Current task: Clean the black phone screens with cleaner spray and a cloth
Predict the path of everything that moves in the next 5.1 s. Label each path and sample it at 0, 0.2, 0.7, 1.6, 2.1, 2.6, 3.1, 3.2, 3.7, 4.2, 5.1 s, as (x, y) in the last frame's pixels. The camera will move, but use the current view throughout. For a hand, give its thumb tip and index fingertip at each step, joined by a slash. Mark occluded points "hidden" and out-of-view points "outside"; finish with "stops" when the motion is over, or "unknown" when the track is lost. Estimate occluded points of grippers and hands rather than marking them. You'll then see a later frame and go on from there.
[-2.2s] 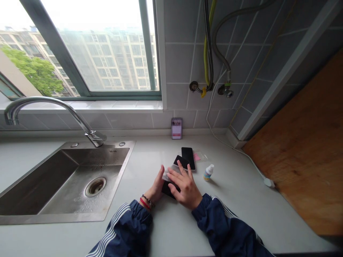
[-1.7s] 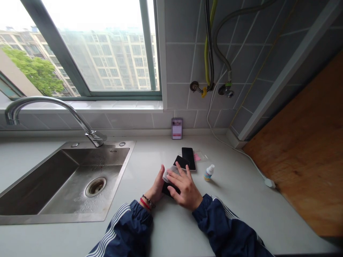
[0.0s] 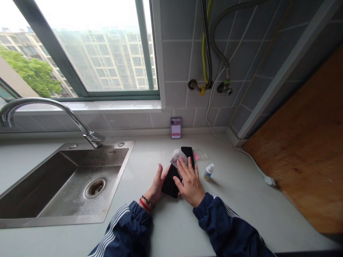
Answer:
black phone: (174, 177) (174, 177) (173, 175) (172, 173) (169, 170) (164, 167) (169, 167) (170, 168) (172, 172) (171, 171) (164, 165)
light grey cleaning cloth: (179, 159) (178, 159) (175, 167) (172, 166) (169, 171) (162, 180) (166, 170) (169, 164) (178, 156) (172, 158) (165, 170)
left hand: (162, 163)/(177, 163) (164, 163)/(177, 163) (171, 169)/(171, 173) (164, 164)/(175, 164) (157, 161)/(170, 159) (148, 161)/(166, 157) (152, 161)/(170, 160) (154, 161)/(170, 158) (162, 164)/(173, 160) (157, 162)/(170, 158) (152, 160)/(166, 156)
right hand: (176, 177)/(176, 160) (175, 179)/(175, 162) (177, 180)/(171, 171) (168, 185)/(172, 165) (162, 192)/(165, 169) (157, 209)/(156, 182) (158, 191)/(159, 168) (160, 184)/(163, 162) (170, 170)/(177, 152) (169, 174)/(175, 156) (162, 187)/(162, 168)

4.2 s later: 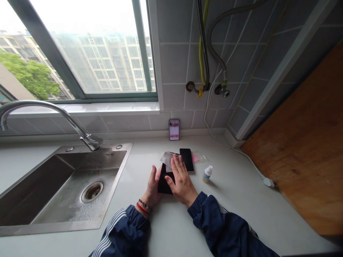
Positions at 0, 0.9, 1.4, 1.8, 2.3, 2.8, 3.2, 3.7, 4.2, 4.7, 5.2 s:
black phone: (169, 173) (162, 167) (158, 165) (157, 167) (163, 169) (172, 175) (173, 177) (171, 174) (161, 167) (162, 168) (172, 179)
light grey cleaning cloth: (170, 161) (163, 172) (162, 176) (161, 181) (162, 179) (172, 168) (178, 161) (172, 169) (162, 180) (164, 174) (178, 160)
left hand: (155, 164)/(169, 160) (150, 163)/(164, 159) (145, 163)/(160, 158) (143, 163)/(160, 158) (148, 164)/(165, 158) (158, 167)/(170, 166) (162, 170)/(172, 166) (158, 168)/(170, 165) (146, 164)/(162, 157) (148, 163)/(164, 158) (162, 166)/(174, 164)
right hand: (167, 176)/(173, 158) (160, 190)/(160, 170) (159, 194)/(159, 176) (158, 196)/(156, 184) (156, 203)/(154, 180) (166, 183)/(167, 163) (171, 175)/(177, 157) (163, 187)/(162, 169) (157, 201)/(153, 182) (163, 189)/(162, 172) (173, 173)/(177, 156)

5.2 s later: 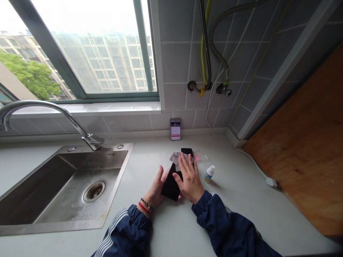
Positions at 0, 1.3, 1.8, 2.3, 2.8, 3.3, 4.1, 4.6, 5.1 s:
black phone: (174, 179) (170, 174) (173, 179) (174, 180) (171, 174) (165, 171) (166, 168) (171, 173) (172, 176)
light grey cleaning cloth: (180, 160) (174, 167) (178, 161) (182, 165) (171, 173) (165, 179) (170, 173) (176, 161) (183, 160)
left hand: (164, 166)/(176, 164) (156, 164)/(172, 161) (166, 168)/(177, 164) (168, 168)/(179, 165) (160, 165)/(175, 165) (151, 163)/(169, 160) (155, 163)/(169, 161) (159, 165)/(172, 161) (161, 166)/(178, 166)
right hand: (175, 173)/(179, 156) (175, 176)/(172, 165) (173, 176)/(180, 157) (171, 179)/(175, 160) (163, 194)/(161, 174) (160, 204)/(156, 188) (167, 189)/(163, 173) (173, 175)/(178, 157) (184, 163)/(186, 154)

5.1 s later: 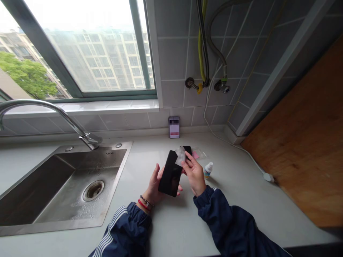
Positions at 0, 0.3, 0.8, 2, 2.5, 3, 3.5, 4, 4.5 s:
black phone: (171, 173) (171, 173) (167, 168) (165, 168) (172, 173) (173, 176) (166, 168) (168, 169) (165, 167)
light grey cleaning cloth: (181, 157) (186, 160) (168, 170) (167, 170) (174, 162) (179, 162) (182, 160) (175, 167) (168, 170)
left hand: (160, 164)/(177, 164) (159, 163)/(177, 162) (155, 162)/(169, 158) (154, 161)/(166, 157) (163, 165)/(172, 159) (163, 167)/(177, 161) (154, 161)/(171, 158) (157, 161)/(171, 158) (154, 160)/(168, 158)
right hand: (182, 161)/(184, 152) (189, 158)/(187, 155) (174, 175)/(168, 171) (165, 184)/(162, 170) (172, 172)/(175, 156) (184, 161)/(185, 155) (187, 159)/(187, 161) (178, 169)/(177, 170) (167, 186)/(163, 181)

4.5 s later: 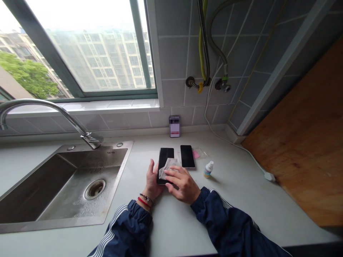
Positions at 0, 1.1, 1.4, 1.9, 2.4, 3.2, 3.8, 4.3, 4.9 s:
black phone: (166, 166) (174, 174) (174, 175) (175, 175) (175, 175) (170, 170) (174, 176) (173, 175) (169, 169)
light grey cleaning cloth: (168, 169) (178, 152) (179, 152) (182, 156) (185, 154) (165, 176) (173, 163) (172, 164) (166, 177)
left hand: (155, 159)/(168, 157) (166, 165)/(174, 159) (168, 167)/(176, 161) (166, 167)/(179, 163) (165, 166)/(179, 162) (155, 160)/(174, 159) (162, 164)/(175, 162) (162, 163)/(174, 162) (155, 160)/(168, 159)
right hand: (168, 184)/(163, 179) (172, 171)/(175, 154) (175, 167)/(177, 151) (184, 160)/(181, 152) (190, 156)/(185, 153) (165, 188)/(158, 182) (171, 174)/(170, 160) (171, 176)/(168, 162) (162, 193)/(157, 179)

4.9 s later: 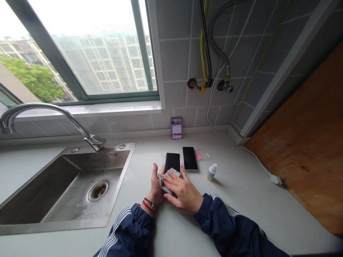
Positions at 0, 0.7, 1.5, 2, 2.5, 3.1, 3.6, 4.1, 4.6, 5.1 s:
black phone: (171, 172) (167, 168) (176, 174) (172, 171) (165, 166) (166, 166) (174, 173) (174, 172) (170, 167) (174, 172)
light grey cleaning cloth: (168, 180) (166, 182) (178, 162) (174, 164) (167, 176) (166, 177) (177, 161) (177, 161) (166, 177) (176, 164)
left hand: (157, 162)/(170, 161) (155, 163)/(169, 159) (171, 172)/(173, 164) (163, 166)/(172, 160) (155, 163)/(166, 157) (154, 162)/(166, 158) (163, 166)/(174, 161) (161, 166)/(172, 161) (151, 164)/(169, 159) (157, 165)/(174, 161)
right hand: (165, 196)/(160, 182) (166, 197)/(157, 184) (173, 178)/(178, 159) (173, 179)/(176, 160) (168, 191)/(166, 173) (166, 194)/(164, 175) (173, 178)/(178, 159) (173, 178)/(177, 160) (167, 194)/(163, 178) (173, 179)/(173, 162)

